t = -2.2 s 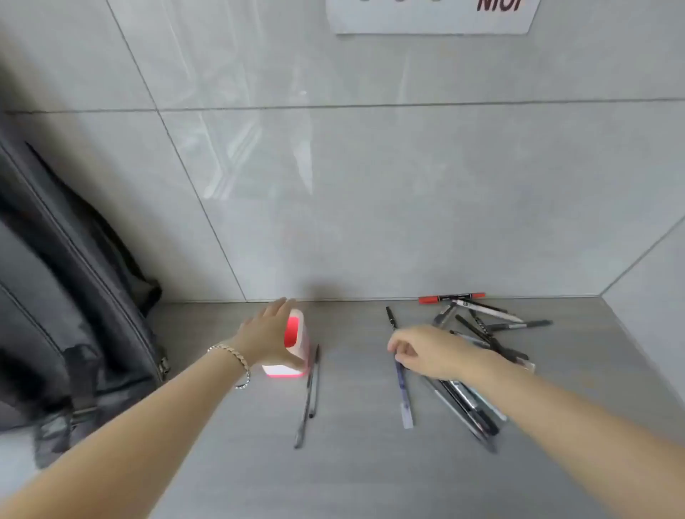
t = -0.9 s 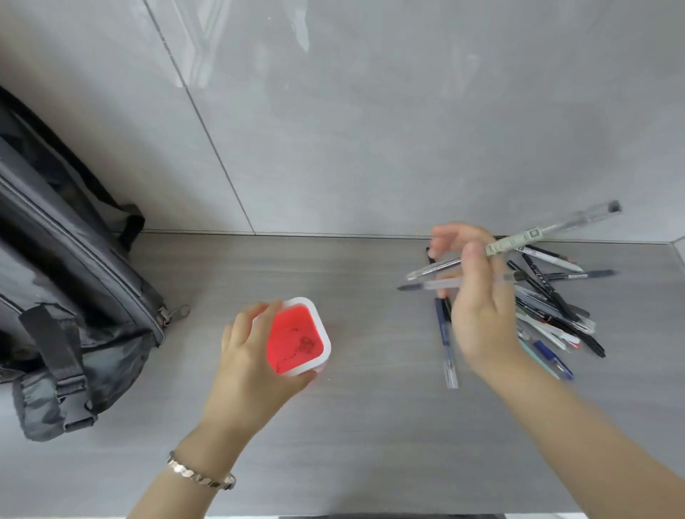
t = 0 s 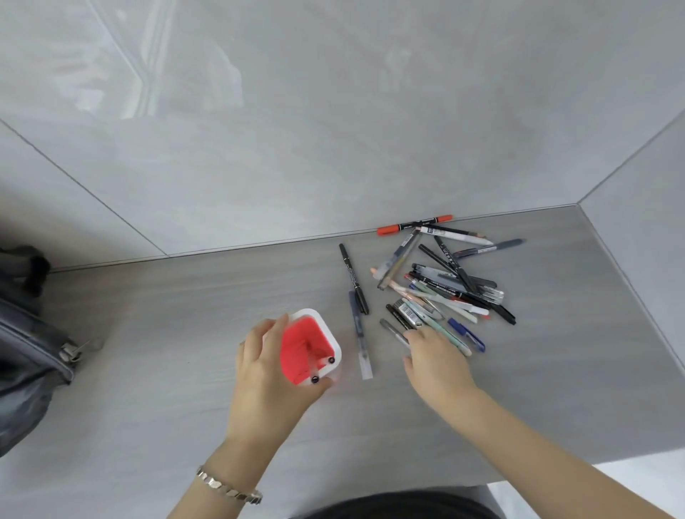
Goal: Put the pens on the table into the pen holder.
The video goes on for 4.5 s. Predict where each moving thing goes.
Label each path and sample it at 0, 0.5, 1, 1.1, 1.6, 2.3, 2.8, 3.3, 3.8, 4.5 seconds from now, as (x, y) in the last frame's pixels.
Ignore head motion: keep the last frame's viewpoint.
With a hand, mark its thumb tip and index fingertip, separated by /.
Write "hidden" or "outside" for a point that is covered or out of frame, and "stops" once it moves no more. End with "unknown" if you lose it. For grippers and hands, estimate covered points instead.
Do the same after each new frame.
white and red pen holder: (309, 349) (314, 368) (345, 379) (338, 378) (316, 371) (339, 384) (389, 350) (479, 320) (462, 328) (481, 350)
black pencil and gray pen bunch: (400, 330) (436, 356) (359, 399) (332, 393) (332, 393) (333, 401) (412, 338) (519, 302) (494, 299) (526, 343)
thick black marker and pale blue pen bunch: (426, 323) (426, 323) (426, 323) (426, 323) (413, 341) (339, 394) (384, 319) (503, 284) (480, 282) (509, 312)
thin black marker and blue clear pen bunch: (356, 310) (356, 310) (356, 310) (356, 310) (356, 310) (356, 310) (356, 310) (359, 309) (355, 337) (374, 313)
left hand: (331, 378)/(293, 309) (334, 398)/(293, 327) (361, 419)/(329, 340) (352, 417)/(319, 339) (337, 400)/(294, 329) (355, 428)/(324, 337) (412, 400)/(375, 299) (347, 305)/(367, 275) (335, 338)/(329, 332) (371, 319)/(364, 326)
right hand: (408, 348)/(406, 332) (410, 330)/(412, 349) (350, 352)/(355, 338) (397, 330)/(397, 311) (416, 346)/(416, 335) (340, 359)/(360, 360) (404, 401)/(408, 303) (458, 362)/(483, 293) (447, 370)/(472, 299) (471, 391)/(492, 318)

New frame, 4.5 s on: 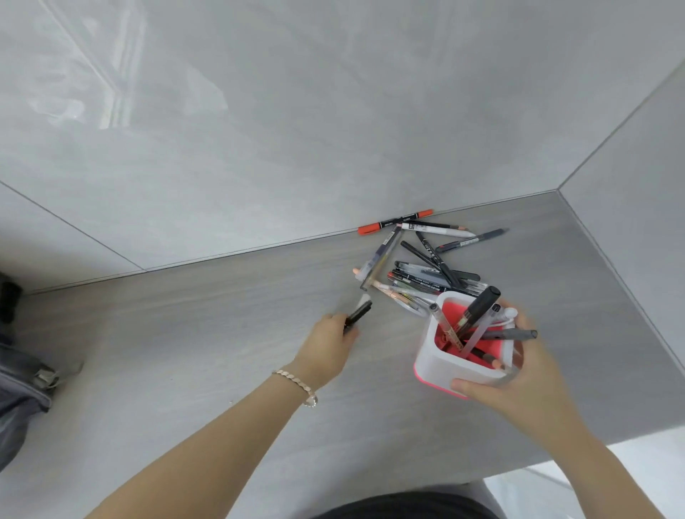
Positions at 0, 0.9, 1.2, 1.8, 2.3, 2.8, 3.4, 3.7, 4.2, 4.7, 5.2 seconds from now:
white and red pen holder: (462, 347) (387, 381) (429, 363) (459, 308) (418, 341) (418, 366) (391, 359) (352, 340) (342, 326) (342, 330) (339, 320)
black pencil and gray pen bunch: (496, 344) (403, 390) (456, 363) (496, 269) (438, 329) (438, 378) hidden hidden hidden hidden hidden
thick black marker and pale blue pen bunch: (482, 310) (389, 344) (439, 328) (475, 273) (425, 302) (421, 327) (397, 327) (348, 305) (339, 299) (339, 292) (339, 292)
thin black marker and blue clear pen bunch: (356, 315) (361, 378) (410, 342) (452, 256) hidden hidden (361, 340) (316, 321) (308, 317) hidden hidden
blue-gray and yellowish pen bunch: (380, 258) (380, 258) (380, 258) (385, 240) (346, 336) (392, 346) (350, 370) (317, 359) (314, 346) hidden hidden
black printed pen bunch: (424, 254) (424, 254) (424, 254) (424, 254) (424, 254) (424, 254) (424, 254) (427, 255) (447, 244) (394, 328) (353, 317)
left hand: (354, 321)/(348, 329) (362, 356)/(371, 310) (376, 305)/(383, 267) (370, 258)/(364, 250) (343, 367)/(349, 332) (395, 357)/(411, 307) (400, 417)/(369, 303) (366, 377)/(340, 315) (353, 363)/(324, 302) (345, 320)/(327, 277) (350, 356)/(314, 281)
right hand: (455, 390)/(471, 314) (367, 428)/(388, 329) (410, 413)/(429, 331) (441, 348)/(471, 273) (402, 383)/(427, 296) (386, 413)/(410, 321) (376, 411)/(389, 306) (433, 279)/(436, 248) (464, 264)/(469, 264) (406, 316)/(413, 328) (359, 310)/(354, 282)

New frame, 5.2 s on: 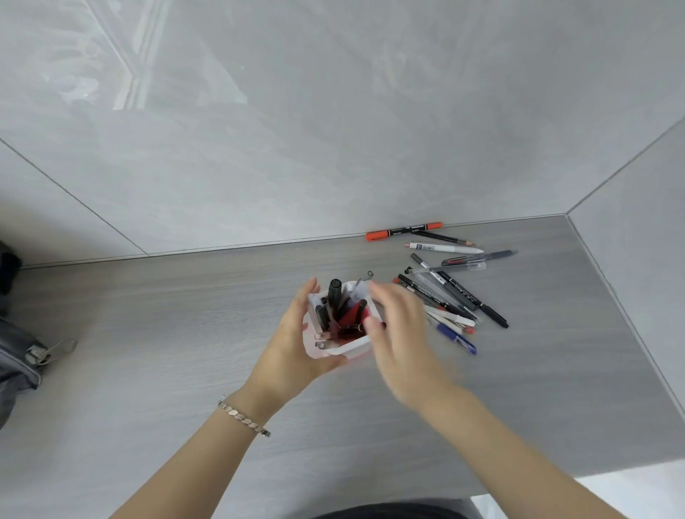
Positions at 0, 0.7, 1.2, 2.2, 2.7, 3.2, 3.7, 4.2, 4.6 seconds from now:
blue-capped pen and white pen bunch: (453, 331) (437, 320) (448, 300) (355, 319) (364, 322) (364, 322) (329, 305) (328, 312) (327, 317)
peach pen and pale green pen bunch: (393, 301) (393, 301) (393, 301) (392, 299) (392, 298) (428, 315) (443, 330) (364, 322) (428, 327)
left hand: (350, 361)/(321, 283) (357, 352)/(321, 279) (357, 350)/(320, 279) (360, 351)/(322, 281) (357, 351)/(321, 280) (360, 350)/(320, 275) (352, 292)/(354, 279) (353, 293)/(346, 258) (349, 355)/(317, 276)
right hand: (366, 315)/(362, 287) (445, 335)/(458, 330) (464, 327)/(464, 332) (352, 307)/(356, 274) (397, 320)/(396, 302) (443, 330)/(452, 325) (462, 341)/(440, 345) (368, 298)/(377, 319) (363, 330)/(354, 287)

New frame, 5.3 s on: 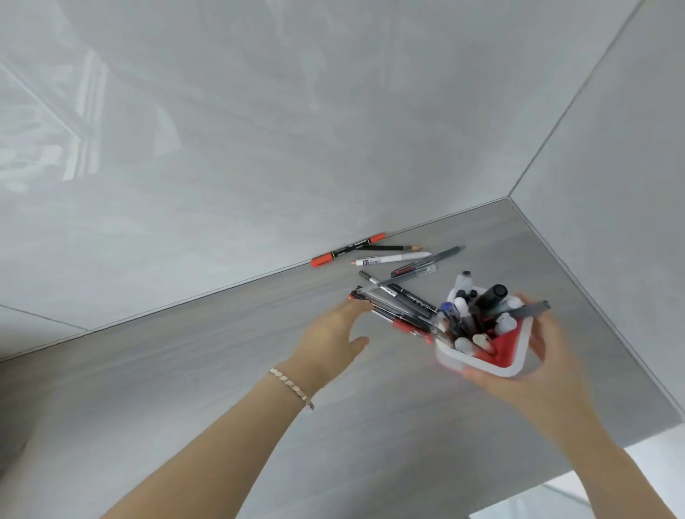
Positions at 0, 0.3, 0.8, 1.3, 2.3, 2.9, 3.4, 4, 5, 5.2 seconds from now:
white and red pen holder: (484, 336) (519, 326) (463, 346) (348, 403) (358, 410) (356, 413) (366, 406) (477, 334) (417, 368) (367, 395)
blue-capped pen and white pen bunch: (453, 310) (489, 298) (434, 319) (410, 340) (362, 381) (361, 382) (358, 377) (468, 310) (413, 336) (358, 361)
peach pen and pale green pen bunch: (476, 342) (511, 330) (455, 349) (346, 409) hidden hidden hidden hidden hidden hidden
red pen and black pen bunch: (394, 316) (401, 321) (336, 328) (281, 372) (317, 406) (299, 397) (375, 356) (442, 320) (386, 354) (336, 384)
dark gray pen and clear pen bunch: (396, 297) (396, 297) (396, 297) (396, 297) (396, 297) (396, 297) (396, 297) (402, 299) (286, 270) (235, 329)
left hand: (369, 333)/(376, 297) (388, 318)/(395, 301) (337, 345)/(348, 342) (303, 379)/(305, 354) (331, 393)/(320, 351) (320, 397)/(314, 350) (345, 436)/(335, 376) (379, 285)/(385, 267) (294, 300)/(303, 297) (251, 349)/(256, 347)
right hand: (454, 376)/(490, 301) (489, 355)/(528, 298) (434, 385)/(470, 312) (342, 441)/(353, 379) (349, 450)/(367, 372) (344, 453)/(366, 376) (353, 447)/(367, 379) (450, 368)/(484, 310) (397, 410)/(426, 338) (362, 433)/(374, 366)

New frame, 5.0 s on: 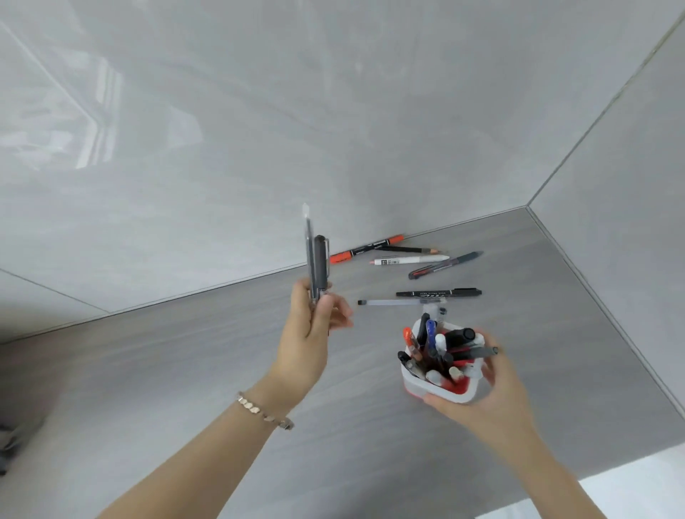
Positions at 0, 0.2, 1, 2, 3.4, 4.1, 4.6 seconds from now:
white and red pen holder: (441, 366) (391, 387) (384, 393) (377, 394) (377, 392) (328, 359) (325, 365)
blue-capped pen and white pen bunch: (435, 336) (378, 358) hidden hidden hidden hidden hidden
red pen and black pen bunch: (410, 351) (359, 376) hidden hidden hidden hidden hidden
dark gray pen and clear pen bunch: (317, 262) (264, 319) (322, 330) (255, 329) hidden hidden hidden
black twin marker and clear pen bunch: (425, 296) (425, 296) (425, 296) (425, 296) (425, 296) (407, 300) (377, 369)
left hand: (325, 292)/(336, 289) (284, 336)/(292, 333) (352, 357)/(348, 339) (269, 342)/(285, 341) (387, 435)/(366, 325) (348, 396)/(300, 307) (340, 395)/(292, 311)
right hand: (418, 406)/(449, 338) (382, 426)/(397, 361) (362, 431)/(381, 365) (360, 433)/(380, 374) (444, 330)/(448, 291) (430, 322)/(433, 330) (408, 353)/(447, 381)

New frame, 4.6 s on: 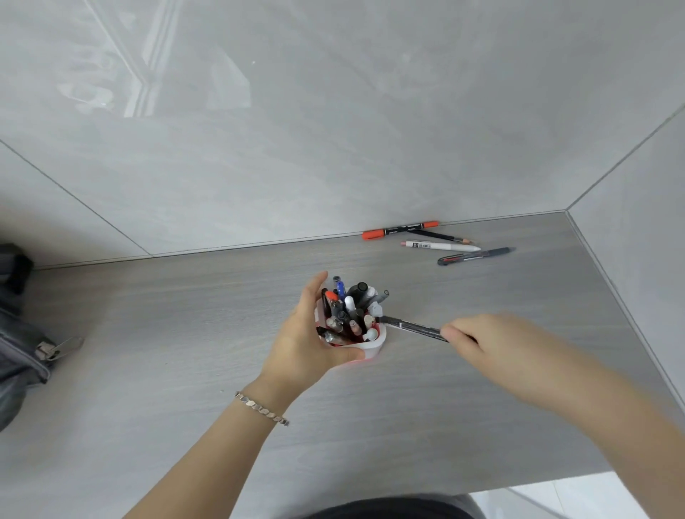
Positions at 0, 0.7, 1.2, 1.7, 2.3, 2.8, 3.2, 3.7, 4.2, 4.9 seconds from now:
white pen with pink tip: (441, 246) (441, 246) (441, 246) (436, 248) (440, 296) (377, 317) (368, 325) (376, 328) (365, 327) (365, 327)
dark multicolor ballpoint pen: (475, 256) (475, 256) (475, 256) (459, 252) (486, 307) (403, 322) (396, 327) (397, 322) (490, 313) (386, 301)
left hand: (366, 355)/(329, 272) (370, 355)/(333, 272) (370, 354)/(332, 270) (370, 354)/(335, 267) (363, 314)/(352, 272) (354, 309)/(347, 268) (348, 324)/(340, 309) (349, 305)/(350, 290) (348, 323)/(343, 278) (361, 353)/(335, 273)
right hand: (441, 322)/(479, 349) (319, 314)/(340, 258) (465, 267)/(453, 252) (427, 249)/(424, 240) (452, 294)/(466, 269) (377, 318)/(380, 285) (367, 320)/(364, 306) (370, 322)/(385, 326) (497, 263)/(496, 244) (388, 298)/(395, 280)

